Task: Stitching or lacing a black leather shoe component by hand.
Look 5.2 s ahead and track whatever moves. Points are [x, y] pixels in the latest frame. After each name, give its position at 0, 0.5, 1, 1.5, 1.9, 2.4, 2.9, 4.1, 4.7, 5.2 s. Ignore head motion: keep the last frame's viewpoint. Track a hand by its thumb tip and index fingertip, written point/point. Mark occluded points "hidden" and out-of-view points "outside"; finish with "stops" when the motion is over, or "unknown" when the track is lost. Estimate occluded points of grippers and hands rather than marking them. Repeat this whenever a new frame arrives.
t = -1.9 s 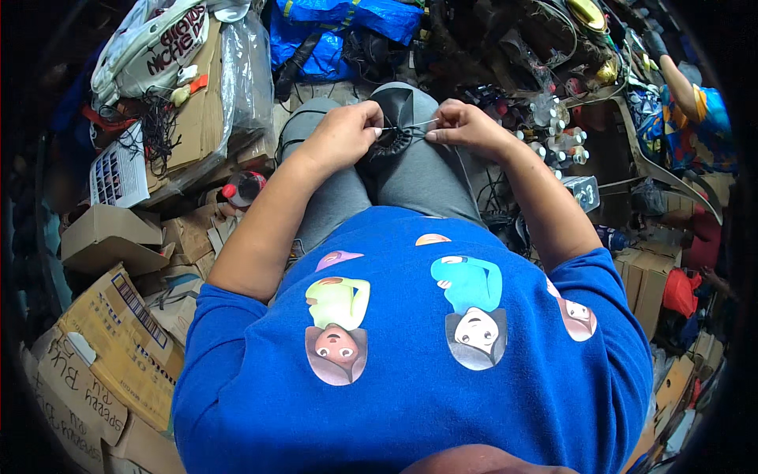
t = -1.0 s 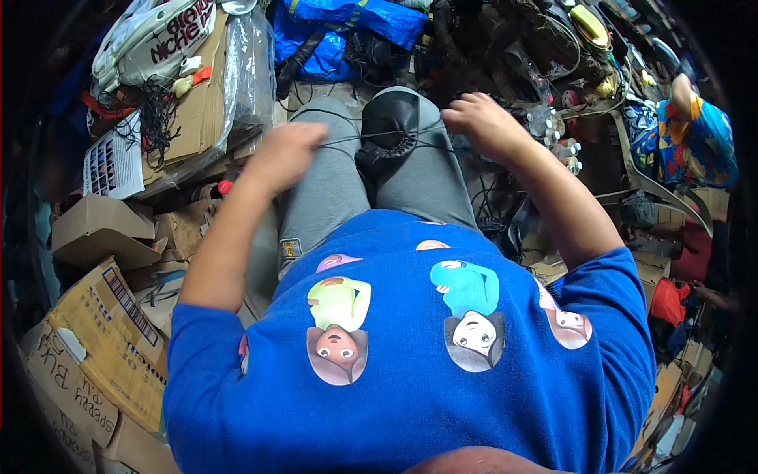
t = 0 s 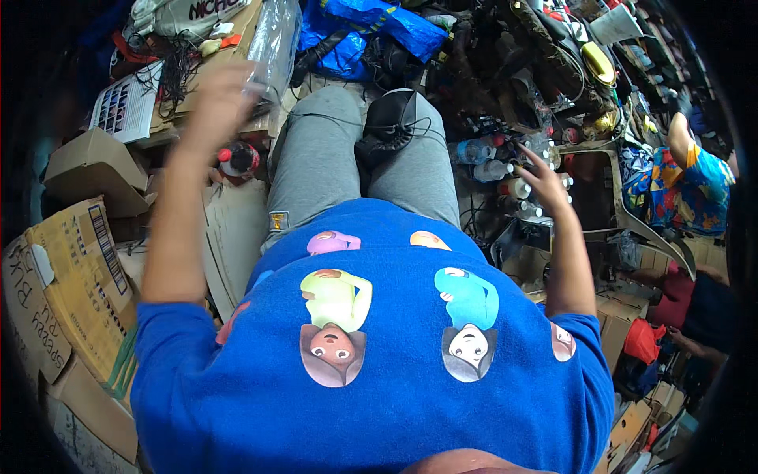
black thread with needles: [391, 129] [385, 129] [413, 129] [414, 130] [414, 131] [412, 134] [403, 117] [406, 136] [386, 132] [423, 145]
left hand: [235, 91]/[242, 73] [252, 127]/[257, 130] [397, 123]/[399, 101] [405, 131]/[405, 121] [407, 130]/[409, 122] [400, 133]/[415, 129] [393, 129]/[410, 123] [361, 121]/[357, 109] [317, 91]/[319, 83] [417, 132]/[411, 113]
right hand: [519, 176]/[523, 155] [500, 147]/[498, 153] [429, 125]/[424, 118] [420, 136]/[418, 128] [426, 133]/[424, 126] [425, 149]/[419, 137] [419, 129]/[418, 129] [452, 127]/[449, 93] [507, 170]/[505, 169] [426, 152]/[439, 157]

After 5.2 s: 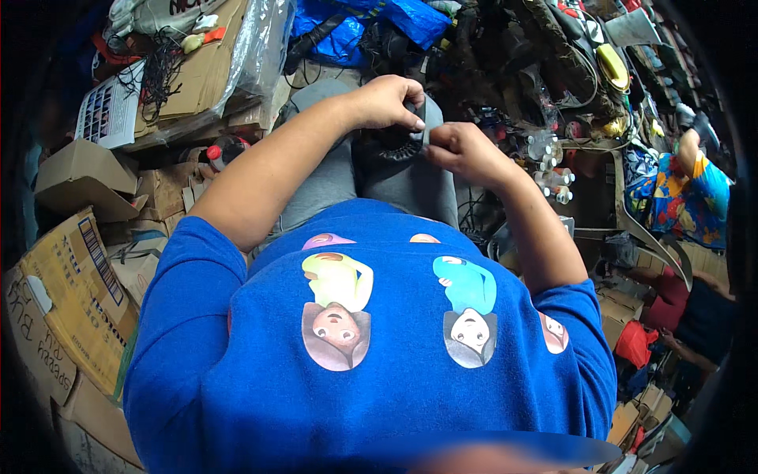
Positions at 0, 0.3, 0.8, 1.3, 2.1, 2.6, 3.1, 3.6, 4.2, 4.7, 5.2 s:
black thread with needles: [424, 145] [430, 141] [419, 131] [420, 128] [412, 130] [388, 134] [396, 132] [401, 132] [401, 130] [402, 127] [418, 131]
left hand: [417, 129]/[412, 108] [411, 121]/[415, 109] [399, 123]/[417, 117] [399, 122]/[418, 117] [396, 127]/[416, 111] [365, 140]/[370, 133] [375, 133]/[384, 126] [382, 135]/[397, 128] [375, 137]/[391, 122] [375, 127]/[369, 123] [385, 129]/[386, 123]
right hand: [426, 153]/[440, 158] [460, 146]/[461, 145] [435, 138]/[428, 128] [436, 134]/[426, 124] [424, 137]/[416, 128] [426, 160]/[413, 137] [443, 139]/[419, 129] [432, 139]/[417, 131] [427, 145]/[414, 128] [422, 123]/[430, 121] [458, 110]/[465, 117]

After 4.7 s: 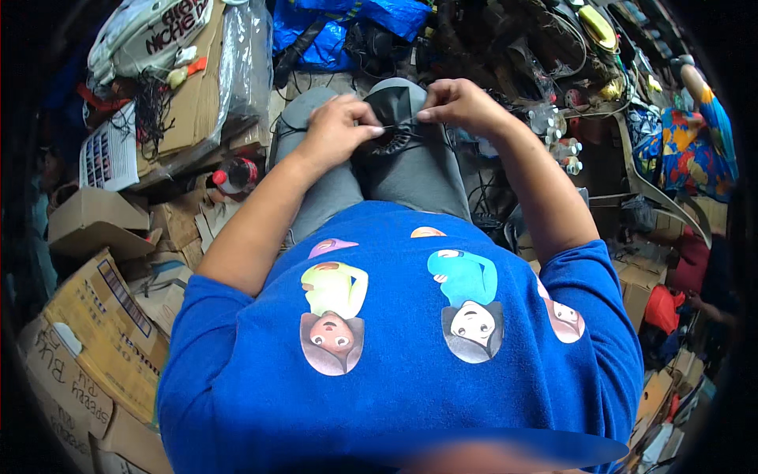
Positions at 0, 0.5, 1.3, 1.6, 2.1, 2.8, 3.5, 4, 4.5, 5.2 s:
black thread with needles: [400, 124] [417, 127] [406, 133] [385, 129] [388, 125] [387, 127] [415, 121] [410, 127] [408, 133] [384, 126]
left hand: [373, 129]/[367, 126] [383, 129]/[384, 123] [380, 129]/[382, 123] [295, 138]/[296, 137] [249, 150]/[248, 138] [295, 142]/[297, 140] [399, 128]/[396, 111] [395, 132]/[409, 123] [392, 114]/[400, 92] [309, 65]/[312, 96]
right hand: [419, 118]/[427, 115] [453, 100]/[461, 106] [428, 123]/[429, 120] [473, 107]/[471, 105] [491, 140]/[485, 125] [452, 132]/[453, 136] [432, 115]/[424, 112] [431, 139]/[419, 130] [420, 124]/[416, 122] [490, 94]/[487, 123]

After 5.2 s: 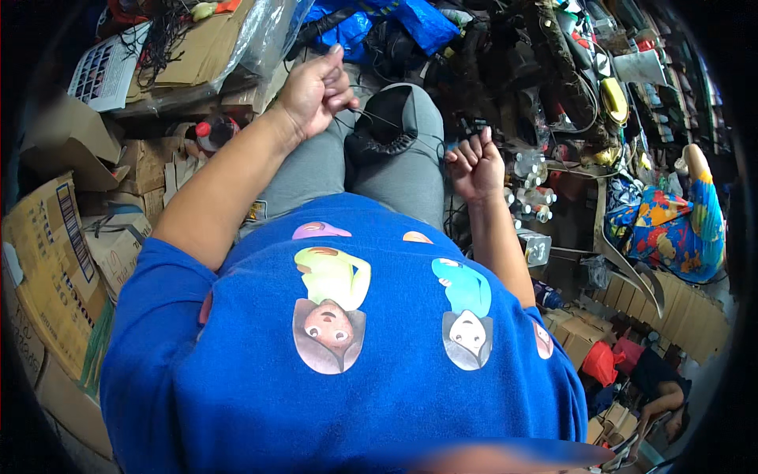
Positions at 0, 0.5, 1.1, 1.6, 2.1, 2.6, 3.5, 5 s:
black leather shoe upper: [383, 123] [398, 117] [393, 132] [395, 131] [392, 132] [392, 132] [388, 129] [396, 127]
black thread with needles: [388, 123] [299, 98] [409, 142] [422, 137] [416, 138] [414, 133] [356, 104] [401, 132]
left hand: [338, 41]/[329, 71] [382, 158]/[386, 136] [409, 124]/[416, 104] [410, 125]/[423, 118] [396, 124]/[418, 124] [401, 126]/[422, 120] [299, 76]/[321, 69] [376, 131]/[389, 127]
right hand: [494, 124]/[483, 149] [413, 116]/[418, 101] [417, 144]/[431, 158] [439, 154]/[432, 142] [435, 149]/[425, 137] [433, 142]/[423, 133] [424, 163]/[413, 143] [438, 147]/[419, 135]

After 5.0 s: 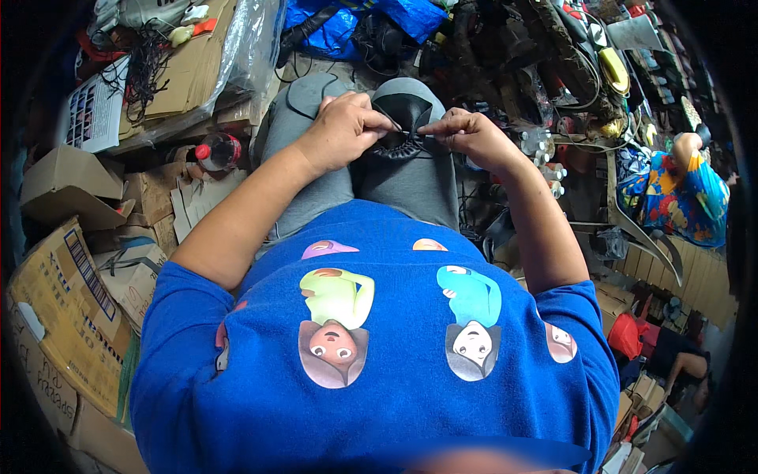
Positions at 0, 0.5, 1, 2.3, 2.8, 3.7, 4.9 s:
left hand: [378, 134]/[391, 128] [383, 138]/[396, 129] [390, 131]/[396, 124] [381, 133]/[385, 126] [383, 129]/[387, 124] [316, 136]/[314, 127] [369, 122]/[378, 90]
right hand: [442, 143]/[422, 132] [430, 144]/[417, 131] [429, 142]/[417, 129] [438, 142]/[441, 141] [453, 114]/[454, 108] [445, 144]/[441, 130] [456, 123]/[446, 112]

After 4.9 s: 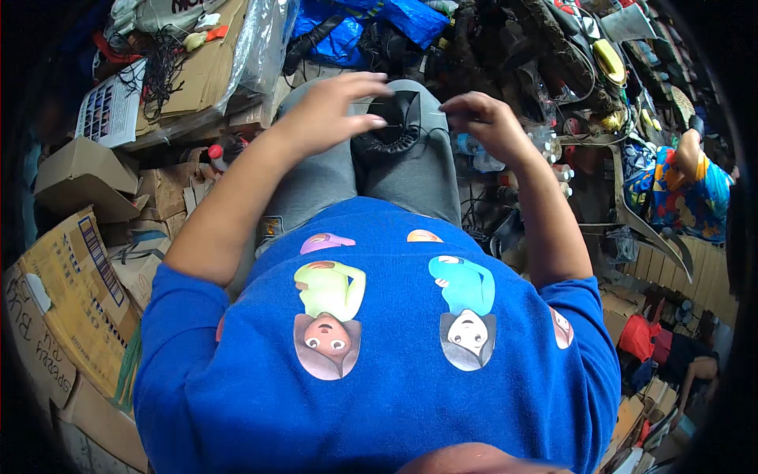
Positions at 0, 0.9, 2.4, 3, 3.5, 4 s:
black leather shoe upper: [390, 126] [395, 130] [390, 125] [390, 125] [405, 134] [396, 134]
black thread with needles: [415, 127] [424, 123] [403, 123] [409, 122] [425, 148] [433, 143]
left hand: [372, 118]/[380, 89] [411, 129]/[413, 120] [326, 66]/[326, 88] [296, 67]/[303, 69] [387, 165]/[396, 147] [419, 129]/[418, 115]
right hand: [457, 121]/[447, 110] [436, 129]/[428, 124] [459, 99]/[454, 98] [500, 148]/[497, 124] [419, 129]/[436, 130] [453, 147]/[464, 158]

